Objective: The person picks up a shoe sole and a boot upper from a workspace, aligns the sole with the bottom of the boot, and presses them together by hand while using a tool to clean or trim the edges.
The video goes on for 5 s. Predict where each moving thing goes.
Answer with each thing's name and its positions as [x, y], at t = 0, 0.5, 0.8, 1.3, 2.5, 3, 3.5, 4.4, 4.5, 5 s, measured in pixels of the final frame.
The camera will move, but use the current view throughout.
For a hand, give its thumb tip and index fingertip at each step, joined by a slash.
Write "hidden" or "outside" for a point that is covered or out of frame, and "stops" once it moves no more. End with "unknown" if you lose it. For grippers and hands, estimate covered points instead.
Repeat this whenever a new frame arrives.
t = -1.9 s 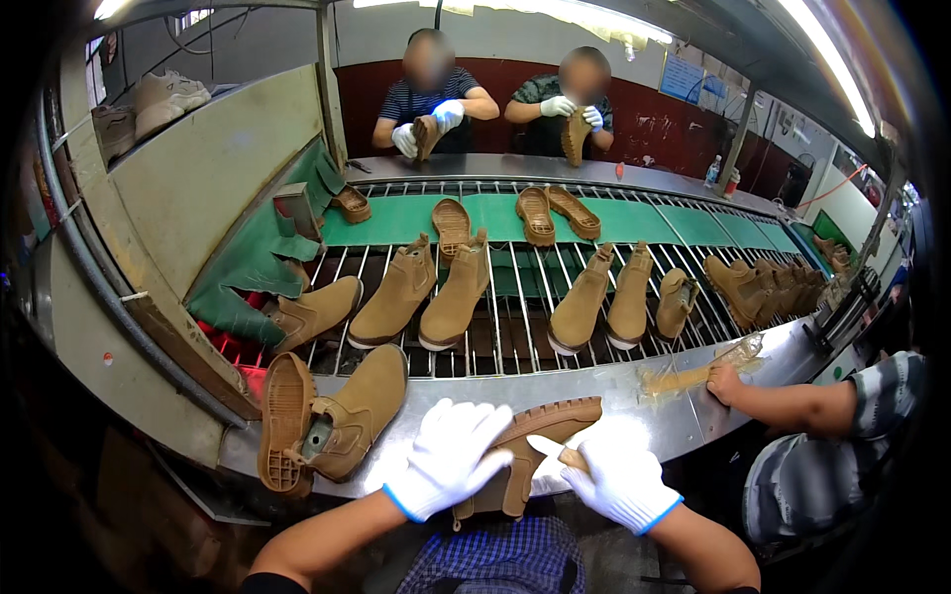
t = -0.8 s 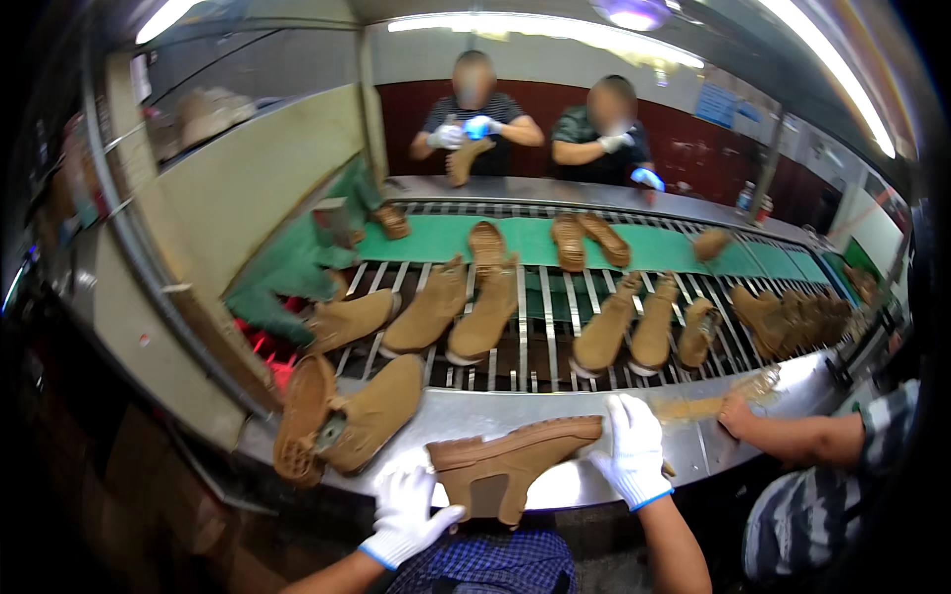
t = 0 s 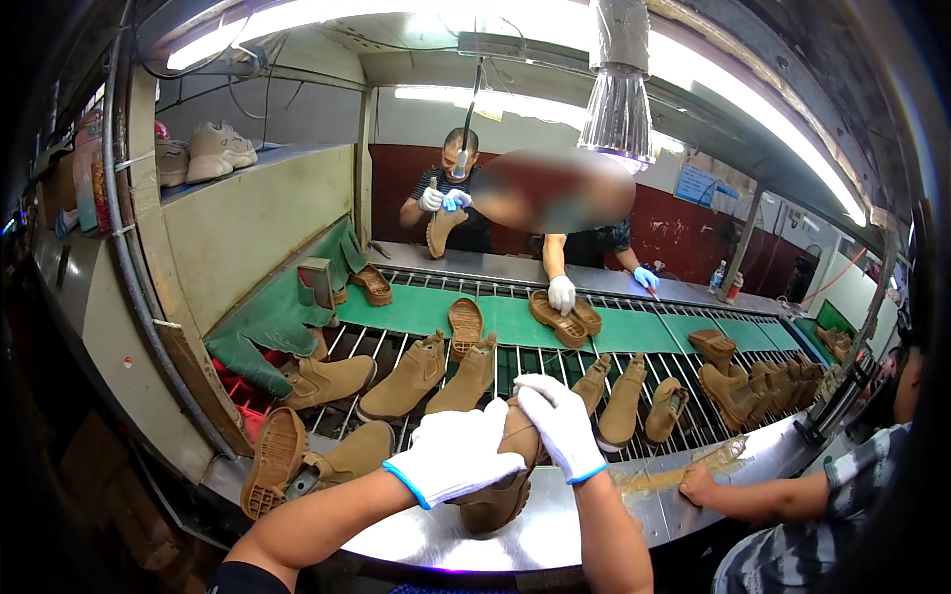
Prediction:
tan suede boot with sole: [502, 472] [450, 456] [439, 528] [449, 525] [467, 491] [671, 437] [668, 406] stops
wooden-handled knife: [616, 517] [616, 517] [619, 514] [503, 551] [600, 475] stops
brown rubber sole: [273, 462] [273, 462] [273, 462] [273, 462] [273, 462] [273, 462] [273, 462] [362, 504] [364, 502] [418, 558]
tan suede boot upper: [345, 460] [345, 460] [345, 460] [345, 460] [345, 460] [345, 460] [345, 460] [468, 575] [478, 574] outside
left hand: [520, 463]/[490, 415] [446, 442]/[409, 396] [397, 538]/[365, 527] [496, 527]/[506, 478] [504, 464]/[476, 434] [476, 566]/[483, 540] [276, 544]/[258, 528] [361, 448]/[344, 430] [364, 445]/[354, 444] [433, 555]/[443, 476]
right hand: [522, 396]/[520, 384] [531, 444]/[537, 424] [629, 536]/[636, 520] [493, 573]/[505, 555] [516, 549]/[550, 520] [720, 466]/[695, 449] [479, 445]/[493, 416] outside outside outside

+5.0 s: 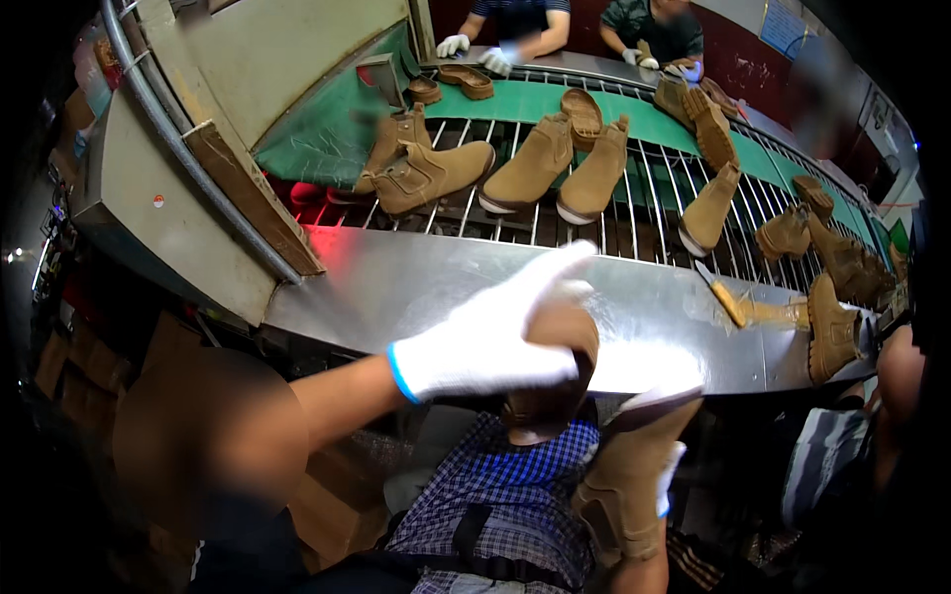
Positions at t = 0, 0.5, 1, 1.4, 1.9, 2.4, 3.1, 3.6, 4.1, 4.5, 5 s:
brown rubber sole: [550, 379] [555, 435] [559, 422] [563, 423] [564, 429] [578, 406] [543, 344] [556, 292] [572, 222] [598, 243] [637, 306]
tan suede boot upper: [632, 475] [578, 503] [562, 501] [558, 505] [561, 509] [569, 480] [525, 422] [519, 392] [501, 260] [494, 279] [555, 321]
left hand: [576, 371]/[583, 253] [582, 390]/[605, 401] [584, 380]/[604, 386] [588, 391]/[613, 396] [594, 400]/[615, 408] [597, 371]/[618, 381] [552, 347]/[562, 332] [428, 421]/[475, 416] [503, 271]/[469, 221] [481, 318]/[449, 247] [524, 344]/[540, 274]
right hand: [648, 436]/[614, 433] [613, 486]/[583, 484] [602, 494]/[570, 496] [600, 493]/[566, 500] [594, 491]/[562, 500] [603, 469]/[585, 487] [595, 305]/[581, 297] [747, 288]/[674, 266] [549, 262]/[552, 206] [619, 227]/[587, 198] [636, 371]/[646, 256]

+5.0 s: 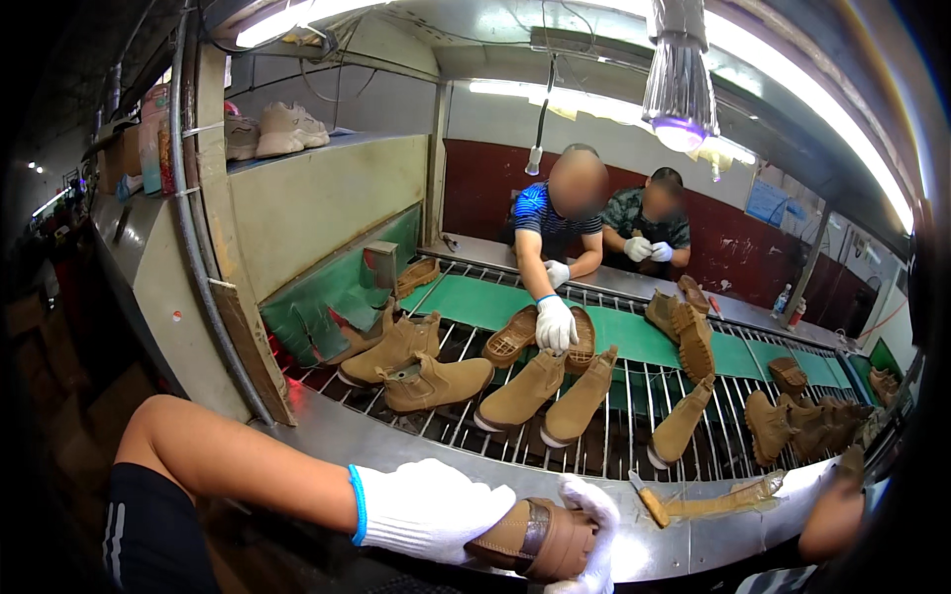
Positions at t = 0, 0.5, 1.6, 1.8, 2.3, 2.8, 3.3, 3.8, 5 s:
wooden-handled knife: [648, 499] [648, 499] [648, 499] [648, 499] [648, 499] [648, 499] [648, 499] [648, 499] [367, 473]
brown rubber sole: [562, 541] [584, 517] [555, 576] outside outside outside outside outside [397, 461]
tan suede boot upper: [502, 535] [518, 523] [505, 573] outside outside outside outside outside [372, 487]
left hand: [474, 552]/[496, 505] [492, 547]/[497, 501] outside/[528, 561] outside outside outside outside outside [364, 500]/[357, 433]
right hand: [550, 581]/[579, 506] [628, 506]/[612, 468] outside/[597, 560] outside outside outside outside/[521, 589] [508, 581]/[523, 587] [386, 505]/[412, 504]

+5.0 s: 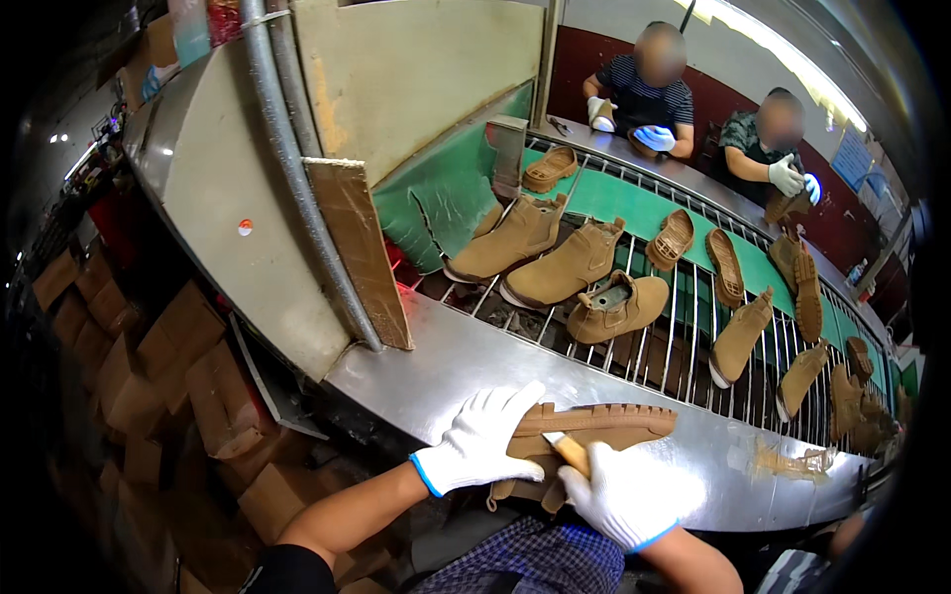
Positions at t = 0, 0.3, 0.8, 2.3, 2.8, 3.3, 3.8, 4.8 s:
wooden-handled knife: [571, 453] [566, 459] [615, 478] [703, 458] stops
brown rubber sole: [587, 423] [588, 424] [588, 412] [688, 375] [657, 368] [684, 511] [789, 415] [788, 328]
tan suede boot upper: [553, 457] [552, 456] [560, 449] [658, 396] [626, 367] [651, 492] [817, 374] [776, 320]
brown rubber sole: [670, 239] [670, 239] [670, 239] [670, 239] [670, 239] [670, 239] [670, 239] [708, 232]
brown rubber sole: [725, 267] [725, 267] [725, 267] [725, 267] [725, 267] [725, 267] [725, 267] [749, 264]
left hand: [538, 471]/[535, 387] [540, 464]/[539, 401] [540, 461]/[556, 430] [708, 407]/[689, 343] [674, 352]/[658, 294] [684, 528]/[727, 460] [655, 338]/[656, 287] [706, 243]/[696, 242]
right hand: [570, 479]/[596, 474] [561, 481]/[582, 480] [616, 502]/[635, 493] [729, 340]/[718, 316] [668, 358]/[701, 316] [666, 497]/[679, 451] [839, 368]/[836, 370] [726, 288]/[730, 287]

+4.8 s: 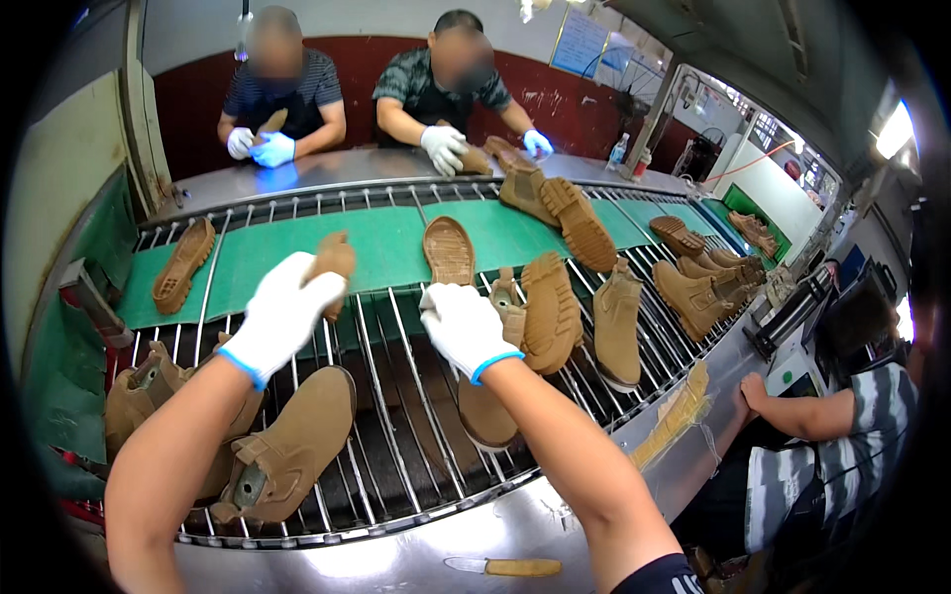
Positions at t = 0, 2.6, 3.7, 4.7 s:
brown rubber sole: [330, 273] outside stops
brown rubber sole: [449, 255] [319, 578] [324, 569] [299, 591]
tan suede boot upper: [486, 404] hidden outside outside
left hand: [333, 295]/[324, 296] outside [356, 590]/[342, 553] [255, 561]/[213, 521]
right hand: [426, 311]/[433, 305] [639, 260]/[633, 264] outside outside

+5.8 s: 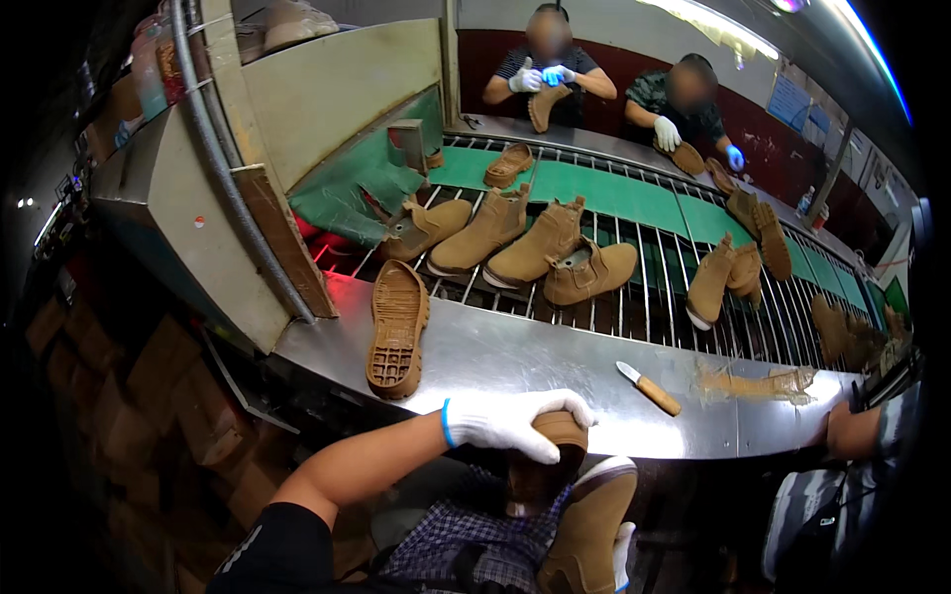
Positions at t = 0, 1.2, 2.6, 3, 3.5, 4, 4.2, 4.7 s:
wooden-handled knife: [649, 388] [649, 388] [649, 388] [649, 388] hidden hidden hidden [525, 457]
brown rubber sole: [544, 460] [545, 478] [554, 498] [554, 464] [536, 430] [516, 393] [508, 378] [482, 400]
tan suede boot upper: [590, 527] [555, 552] [553, 564] [563, 529] [541, 490] [516, 442] [504, 421] [483, 464]
left hand: [559, 460]/[585, 427] [586, 438]/[598, 452] [599, 461]/[616, 473] [574, 427]/[603, 436] [532, 340]/[556, 340] [530, 357]/[552, 355] [502, 358]/[520, 352] [483, 361]/[509, 386]
right hand: [629, 520]/[583, 515] [585, 550]/[551, 550] [583, 556]/[550, 554] [586, 526]/[562, 528] [337, 236]/[338, 243] [492, 256]/[492, 258] [649, 343]/[650, 339] [522, 474]/[518, 484]

